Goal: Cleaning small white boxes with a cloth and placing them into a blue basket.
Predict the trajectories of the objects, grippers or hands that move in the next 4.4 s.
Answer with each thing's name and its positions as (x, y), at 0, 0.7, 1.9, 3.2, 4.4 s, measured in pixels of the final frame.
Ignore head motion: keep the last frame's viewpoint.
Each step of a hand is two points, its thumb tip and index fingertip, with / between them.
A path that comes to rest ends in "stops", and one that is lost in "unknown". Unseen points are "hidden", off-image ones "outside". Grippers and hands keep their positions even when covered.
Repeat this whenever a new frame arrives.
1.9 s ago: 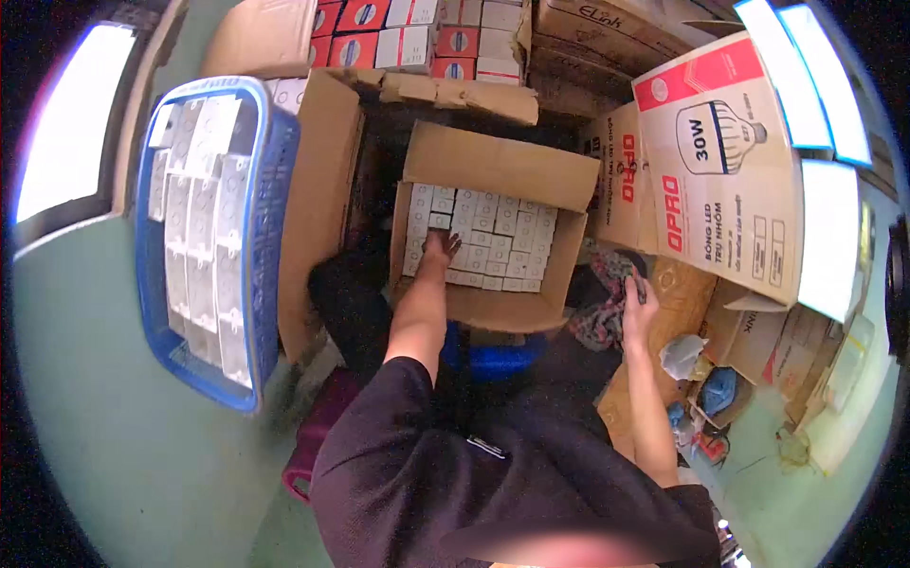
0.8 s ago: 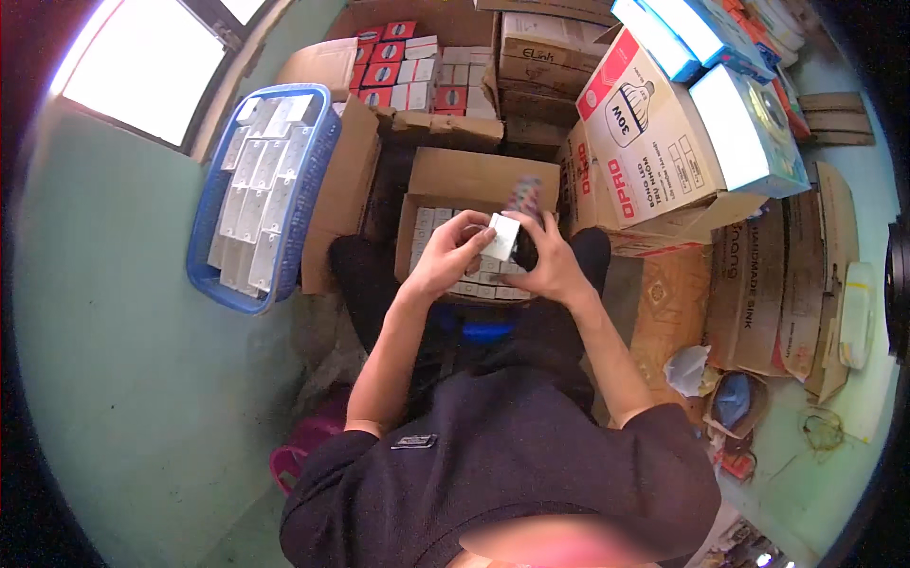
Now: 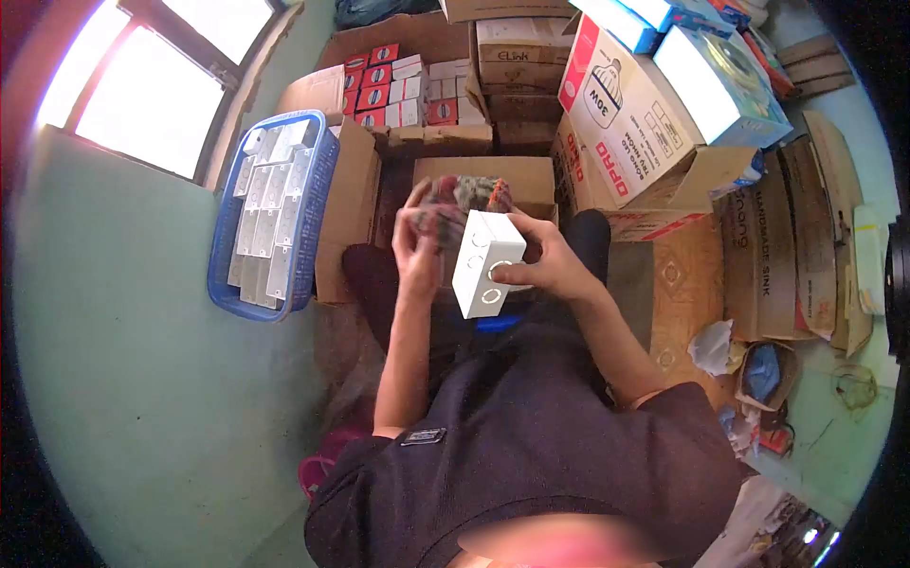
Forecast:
patterned cleaning cloth: (452, 206) (467, 247) (460, 188) (435, 192) (461, 171)
small white plastic box: (488, 263) (505, 226) (544, 208) (527, 209) (523, 227)
left hand: (436, 230)/(432, 209) (467, 282)/(484, 242) (455, 194)/(450, 169) (408, 202)/(424, 176) (444, 183)/(458, 159)
right hand: (492, 280)/(484, 228) (496, 257)/(508, 209) (568, 185)/(532, 175) (561, 184)/(529, 164) (563, 188)/(521, 182)

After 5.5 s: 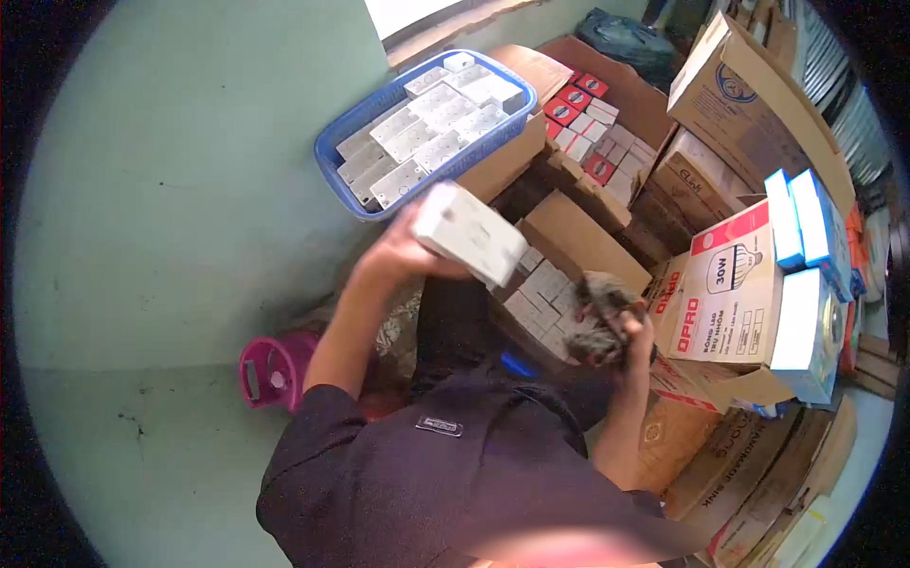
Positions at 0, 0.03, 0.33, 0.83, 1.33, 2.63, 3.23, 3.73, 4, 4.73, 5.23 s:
patterned cleaning cloth: (600, 321) (609, 321) (642, 344) (629, 363) (629, 357) (624, 358) (627, 368) (623, 354) (613, 344) (580, 323) (652, 316)
small white plastic box: (468, 234) (445, 213) (341, 129) (364, 169) hidden (371, 172) stops
small white plastic box: hidden hidden hidden hidden hidden (524, 269) (521, 274) (515, 274) (554, 274) (625, 300) (652, 342)
left hand: (465, 272)/(472, 213) (443, 247)/(442, 191) (343, 147)/(326, 119) (366, 189)/(357, 159) (424, 165)/(425, 152) (525, 268)/(528, 270) (521, 275)/(521, 277) (510, 268)/(517, 270) (542, 263)/(550, 270) (567, 349)/(578, 316) (624, 321)/(660, 296)
right hand: (616, 315)/(613, 304) (631, 313)/(624, 300) (672, 329)/(662, 315) (666, 346)/(645, 339) (659, 338)/(652, 335) (645, 347)/(640, 349) (646, 356)/(642, 358) (644, 344)/(640, 345) (621, 329)/(625, 318) (603, 313)/(651, 288) (618, 325)/(673, 295)

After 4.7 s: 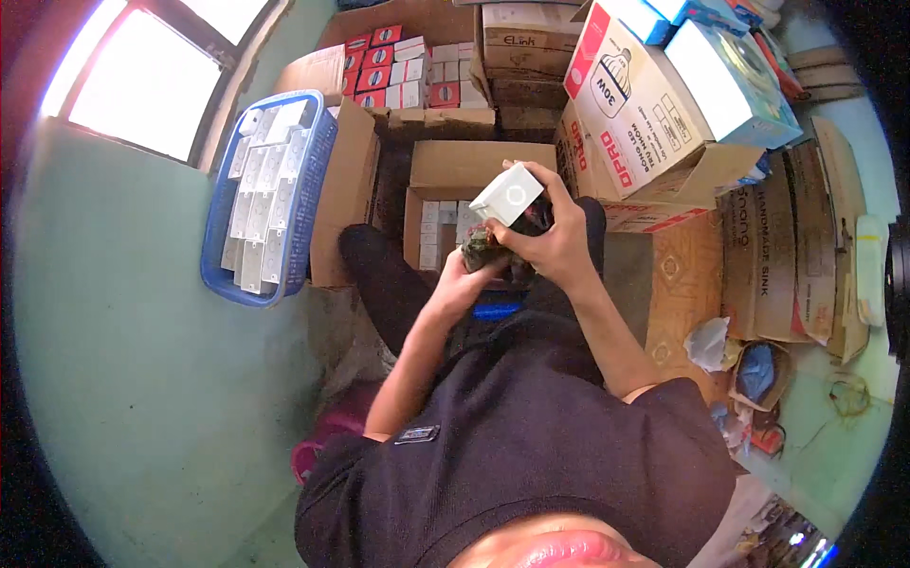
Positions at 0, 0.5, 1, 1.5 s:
patterned cleaning cloth: (493, 244) (542, 190) (553, 191) (559, 207)
small white plastic box: (506, 196) (564, 211) (574, 210) (584, 201)
left hand: (507, 273)/(498, 235) (520, 215)/(531, 167) (514, 214)/(540, 172) (528, 228)/(561, 204)
right hand: (496, 224)/(522, 165) (520, 222)/(548, 154) (536, 210)/(553, 152) (538, 228)/(549, 166)

